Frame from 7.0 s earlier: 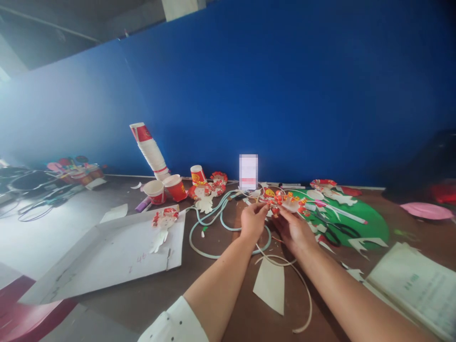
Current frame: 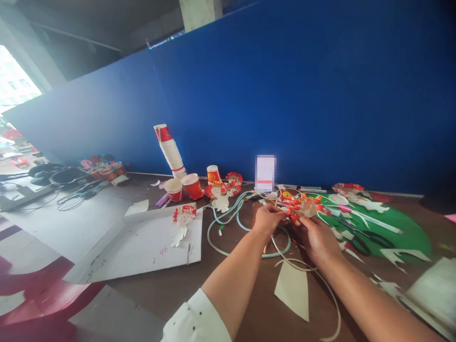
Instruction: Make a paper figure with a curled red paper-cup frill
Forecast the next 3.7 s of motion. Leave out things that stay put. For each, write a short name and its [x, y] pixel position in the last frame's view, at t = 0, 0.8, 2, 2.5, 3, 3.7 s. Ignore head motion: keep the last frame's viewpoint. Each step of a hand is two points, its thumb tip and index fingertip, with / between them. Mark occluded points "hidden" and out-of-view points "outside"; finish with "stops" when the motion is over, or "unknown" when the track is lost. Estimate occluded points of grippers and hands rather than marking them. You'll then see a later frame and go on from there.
left hand: [291, 212]/[282, 213] [294, 213]/[288, 213] [291, 213]/[290, 213] [293, 213]/[289, 214] [293, 213]/[288, 216] [302, 216]/[293, 208]

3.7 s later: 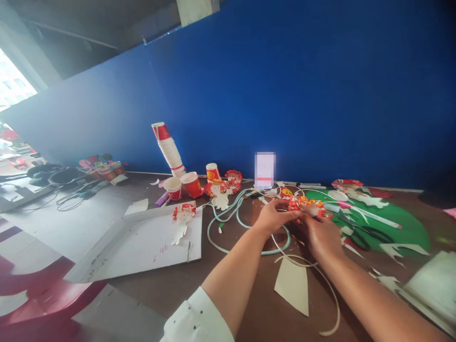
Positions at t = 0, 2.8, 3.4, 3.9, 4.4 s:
left hand: [301, 212]/[293, 204] [286, 213]/[284, 211] [283, 214]/[282, 211] stops

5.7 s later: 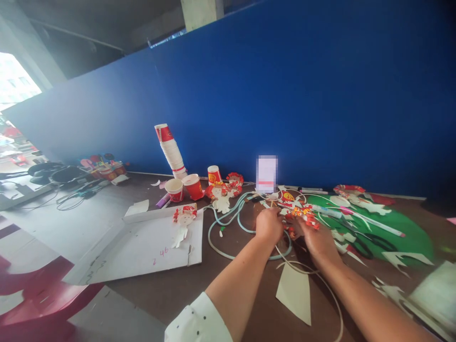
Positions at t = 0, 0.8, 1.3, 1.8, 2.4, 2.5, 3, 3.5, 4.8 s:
right hand: [297, 217]/[296, 223] [298, 215]/[296, 221] [298, 216]/[297, 223] [299, 217]/[295, 219] [299, 217]/[295, 220] [298, 217]/[294, 218] [301, 215]/[296, 213] [304, 214]/[298, 216] [301, 217]/[297, 219]

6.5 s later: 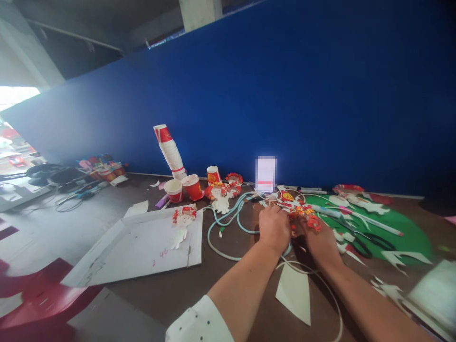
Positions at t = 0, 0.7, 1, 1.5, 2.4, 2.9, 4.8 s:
left hand: [287, 217]/[287, 220] [285, 214]/[287, 212] [285, 216]/[286, 215] [290, 219]/[289, 222] [286, 217]/[286, 215] [291, 218]/[290, 219] [296, 216]/[293, 210]

